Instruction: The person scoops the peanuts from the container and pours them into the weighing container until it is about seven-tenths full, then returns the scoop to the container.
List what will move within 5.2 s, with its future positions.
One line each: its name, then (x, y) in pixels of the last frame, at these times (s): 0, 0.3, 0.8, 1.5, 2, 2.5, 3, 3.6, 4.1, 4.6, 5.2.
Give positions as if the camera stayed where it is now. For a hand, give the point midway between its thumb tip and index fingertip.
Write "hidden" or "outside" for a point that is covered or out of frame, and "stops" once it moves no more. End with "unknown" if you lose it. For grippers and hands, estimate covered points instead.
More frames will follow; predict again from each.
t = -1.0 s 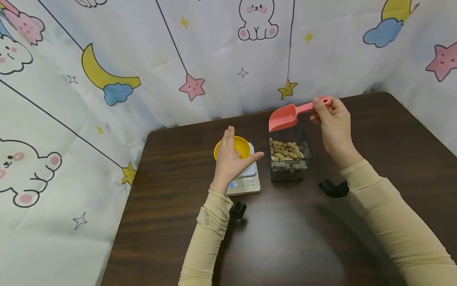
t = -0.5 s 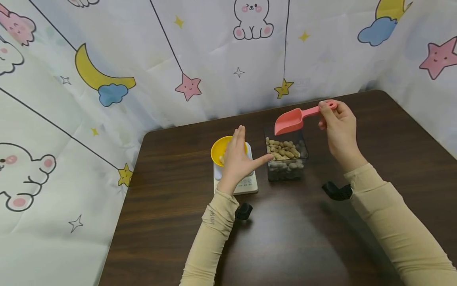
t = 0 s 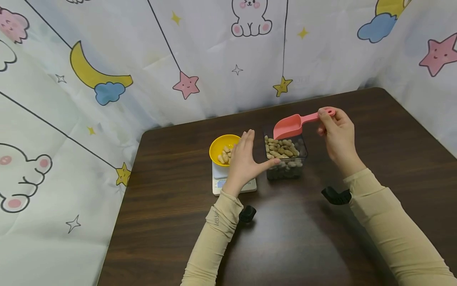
pink plastic scoop: (296, 123) (296, 127) (295, 128) (294, 132) (293, 131) stops
right hand: (322, 111) (321, 115) (320, 117) (312, 119) (302, 118) (291, 122) (283, 125) (289, 122) (294, 121) (299, 117) (300, 117)

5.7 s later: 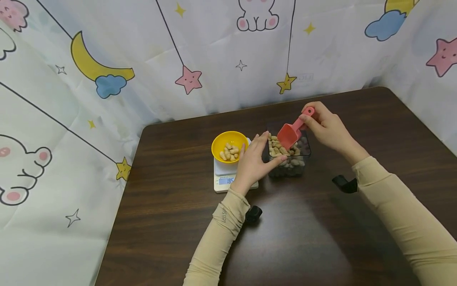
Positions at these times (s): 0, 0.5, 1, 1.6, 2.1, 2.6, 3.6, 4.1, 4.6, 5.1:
pink plastic scoop: (293, 130) (293, 137) (297, 135) (296, 133) (296, 134) (298, 136) stops
right hand: (303, 116) (298, 124) (304, 122) (307, 117) (307, 118) (312, 121) (317, 122) (319, 124) (317, 126) (316, 127)

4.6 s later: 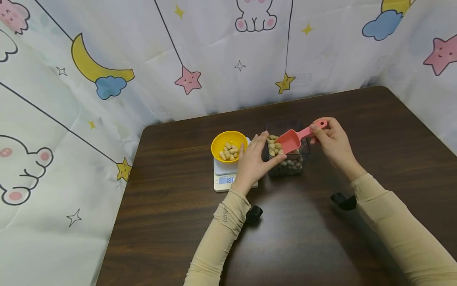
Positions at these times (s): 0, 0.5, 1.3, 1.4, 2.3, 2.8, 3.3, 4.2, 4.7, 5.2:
heaped scoopful of peanuts: hidden (274, 145) (274, 144) (274, 143) (275, 138) (278, 138) (277, 136) (277, 132) (278, 131) (278, 140)
right hand: (315, 125) (314, 126) (313, 129) (313, 129) (315, 130) (323, 130) (319, 131) stops

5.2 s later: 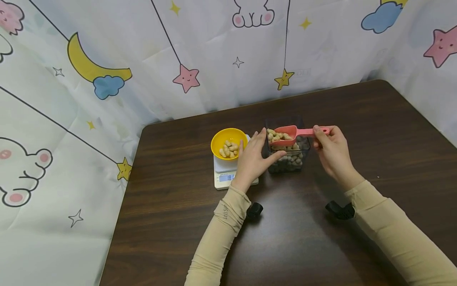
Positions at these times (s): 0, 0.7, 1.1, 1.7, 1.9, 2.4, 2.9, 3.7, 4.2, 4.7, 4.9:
pink plastic scoop: (293, 134) (295, 137) (297, 137) (297, 135) (298, 133) (295, 123) (275, 118) (256, 122) (253, 125) stops
heaped scoopful of peanuts: (277, 137) (281, 143) (281, 140) (281, 136) (280, 134) (276, 126) (258, 122) (243, 126) (242, 130) (239, 136) (230, 146)
right hand: (320, 128) (317, 128) (320, 128) (322, 130) (322, 128) (318, 116) (298, 108) (277, 110) (273, 112) (268, 114) (267, 114)

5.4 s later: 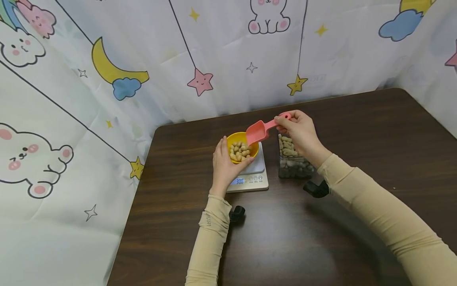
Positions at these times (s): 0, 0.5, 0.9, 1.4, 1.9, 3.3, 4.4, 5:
pink plastic scoop: (264, 129) (274, 122) (298, 112) (319, 111) (316, 124) (306, 137) stops
left hand: (240, 146) (245, 139) (262, 134) (287, 137) (296, 143) stops
right hand: (280, 116) (294, 107) (326, 96) (352, 96) (342, 109) (321, 127) stops

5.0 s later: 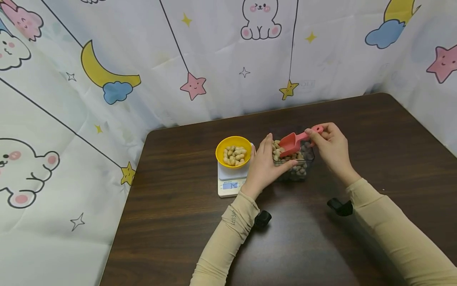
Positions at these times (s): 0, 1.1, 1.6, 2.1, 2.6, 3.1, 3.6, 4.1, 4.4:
pink plastic scoop: (296, 141) (294, 140) (295, 140) (299, 138) (298, 135) (301, 137) stops
small scoopful of peanuts: (278, 150) (277, 148) (278, 147) (279, 143) (279, 137) (280, 138) (286, 140) (289, 138) (290, 138)
right hand: (312, 131) (315, 132) (317, 133) (324, 133) (323, 133) (328, 133) stops

